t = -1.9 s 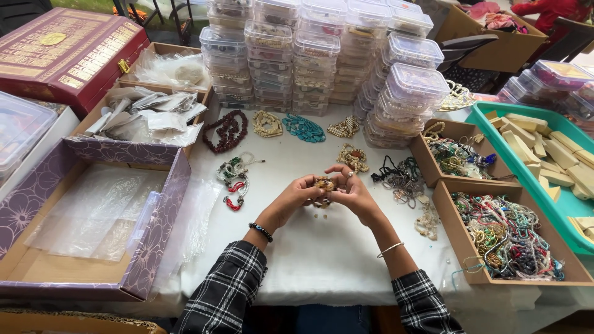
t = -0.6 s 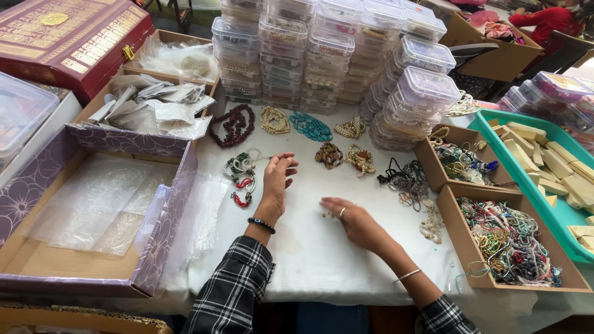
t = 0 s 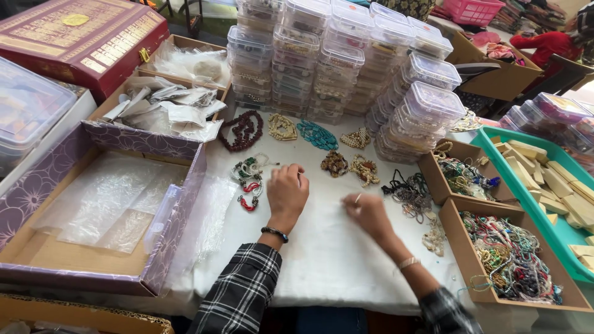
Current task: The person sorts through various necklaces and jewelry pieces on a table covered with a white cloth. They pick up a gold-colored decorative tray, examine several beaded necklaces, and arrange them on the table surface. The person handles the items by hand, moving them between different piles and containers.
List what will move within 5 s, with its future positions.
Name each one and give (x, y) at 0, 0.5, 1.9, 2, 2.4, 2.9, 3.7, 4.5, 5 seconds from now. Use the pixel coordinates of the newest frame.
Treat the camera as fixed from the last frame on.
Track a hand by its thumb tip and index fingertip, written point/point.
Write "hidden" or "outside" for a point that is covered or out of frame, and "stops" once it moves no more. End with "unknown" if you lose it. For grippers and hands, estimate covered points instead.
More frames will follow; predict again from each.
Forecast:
thin white bead necklace: (252, 168) hidden (334, 171) (342, 182) (399, 190) (415, 197) (347, 197) (350, 206) (352, 205)
green, red and white bead necklace: (249, 184) (250, 187) (303, 192) (303, 194) (299, 190) (260, 179) (255, 177) stops
left hand: (301, 176)/(301, 173) (276, 181)/(274, 172) (241, 146)/(241, 141) (272, 153)/(271, 150) (296, 186)/(290, 181) (226, 149)/(228, 153) (334, 196)/(333, 192) (337, 174)/(342, 167) (348, 187)/(351, 183)
right hand: (346, 202)/(344, 201) (344, 155)/(342, 149) (429, 179)/(432, 162) (423, 183)/(437, 158) (454, 178)/(448, 165) (494, 199)/(488, 180) (354, 196)/(352, 181) (358, 188)/(354, 185) (358, 187)/(355, 184)

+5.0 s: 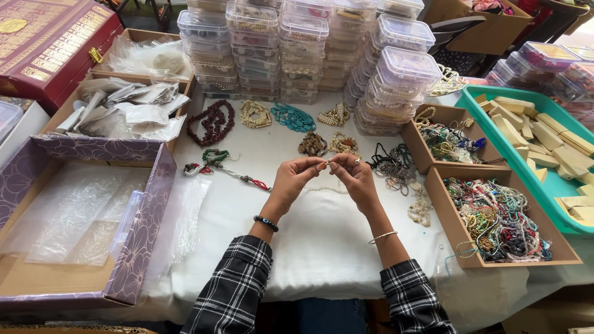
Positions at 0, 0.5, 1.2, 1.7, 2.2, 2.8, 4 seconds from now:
left hand: (322, 167)/(325, 163) (321, 166)/(324, 162) (318, 166)/(315, 154) (321, 165)/(323, 167) stops

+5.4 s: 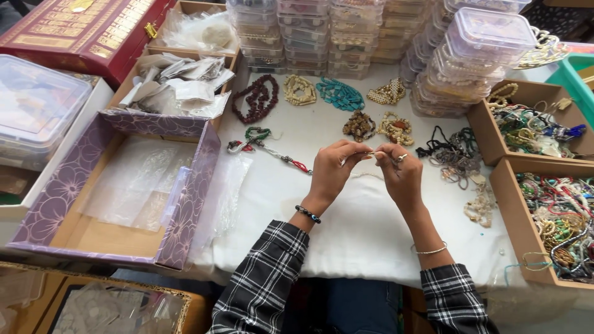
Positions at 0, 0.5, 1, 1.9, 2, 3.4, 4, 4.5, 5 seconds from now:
thin white bead necklace: (368, 173) (368, 176) (367, 177) (369, 174) (367, 175) (370, 174) (368, 175) (381, 153) (372, 165)
left hand: (367, 155)/(369, 148) (364, 153)/(365, 152) (368, 159)/(366, 151) (368, 158)/(369, 156) (365, 153)/(369, 155) (368, 164)/(370, 157) (366, 153)/(366, 156) (321, 131)/(348, 148) (318, 137)/(358, 148)
right hand: (376, 152)/(378, 152) (376, 154)/(379, 151) (374, 154)/(376, 157) (376, 153)/(379, 154) (374, 153)/(380, 152) (379, 150)/(381, 162) (373, 154)/(378, 154) (429, 140)/(413, 151) (379, 153)/(382, 159)

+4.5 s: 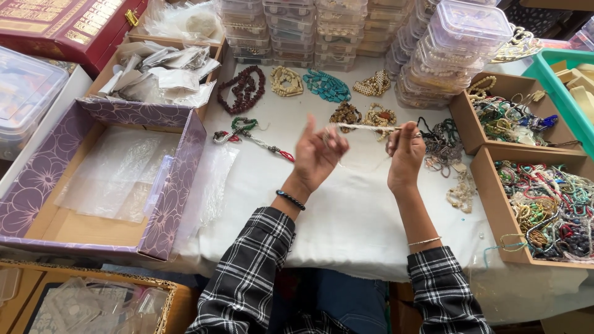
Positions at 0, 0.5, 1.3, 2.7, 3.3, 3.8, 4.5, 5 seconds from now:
thin white bead necklace: (366, 139) (358, 151) (343, 157) (357, 159) (384, 144) (368, 149) (376, 150) (376, 150)
green, red and white bead necklace: (251, 137) (251, 137) (251, 137) (338, 166) (364, 168) (348, 176) (341, 173) (352, 177)
left hand: (308, 118)/(334, 133) (305, 124)/(344, 134) (350, 142)/(358, 155) (342, 154)/(352, 137) (331, 166)/(310, 148) (310, 171)/(295, 158) (307, 142)/(316, 146) (328, 154)/(330, 148)
right hand: (412, 126)/(396, 137) (364, 140)/(367, 145) (357, 154)/(345, 136) (360, 171)/(351, 153) (406, 141)/(392, 141) (373, 142)/(373, 165) (344, 193)/(337, 184) (350, 161)/(348, 160)

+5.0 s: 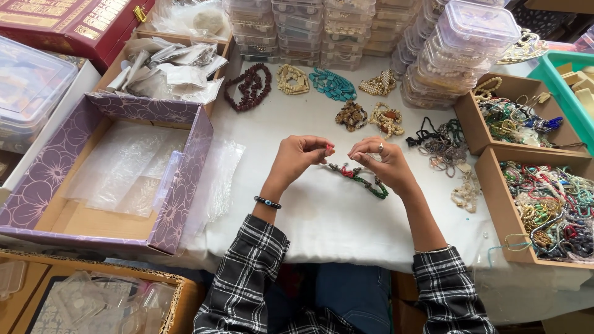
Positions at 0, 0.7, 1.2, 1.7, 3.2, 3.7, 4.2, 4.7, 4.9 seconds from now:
green, red and white bead necklace: (355, 174) (334, 168) (335, 166) (351, 171) (351, 173) stops
left hand: (330, 151)/(333, 146) (321, 135)/(328, 131) (329, 144)/(334, 136) (333, 146)/(336, 138) (338, 149)/(339, 144) (340, 152)/(347, 143) (338, 145)/(344, 139) (337, 152)/(346, 145) (335, 151)/(344, 144)
right hand: (353, 159)/(351, 158) (335, 178)/(336, 173) (331, 174)/(332, 170) (349, 147)/(349, 144) (348, 148)/(345, 149) (351, 152)/(348, 154) (357, 145)/(353, 146) (352, 147)/(349, 147) (350, 149)/(346, 148)

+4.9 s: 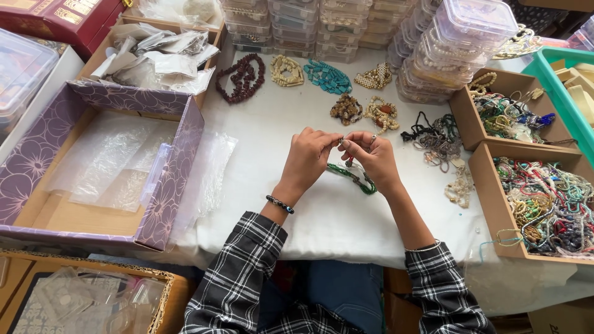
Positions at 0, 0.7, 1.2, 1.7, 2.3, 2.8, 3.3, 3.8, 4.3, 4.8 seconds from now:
left hand: (332, 144)/(341, 137) (339, 148)/(341, 141) (337, 144)/(339, 138) (337, 142)/(339, 135) (341, 147)/(344, 138) (336, 140)/(338, 136) (336, 143)/(342, 136) (340, 143)/(341, 116) (339, 141)/(343, 123) (337, 138)/(339, 127)
right hand: (347, 143)/(343, 142) (350, 140)/(348, 139) (349, 142)/(346, 140) (350, 142)/(345, 139) (351, 140)/(349, 137) (346, 143)/(346, 139) (352, 138)/(350, 132) (354, 138)/(351, 131) (352, 139)/(349, 131) (350, 140)/(345, 135)

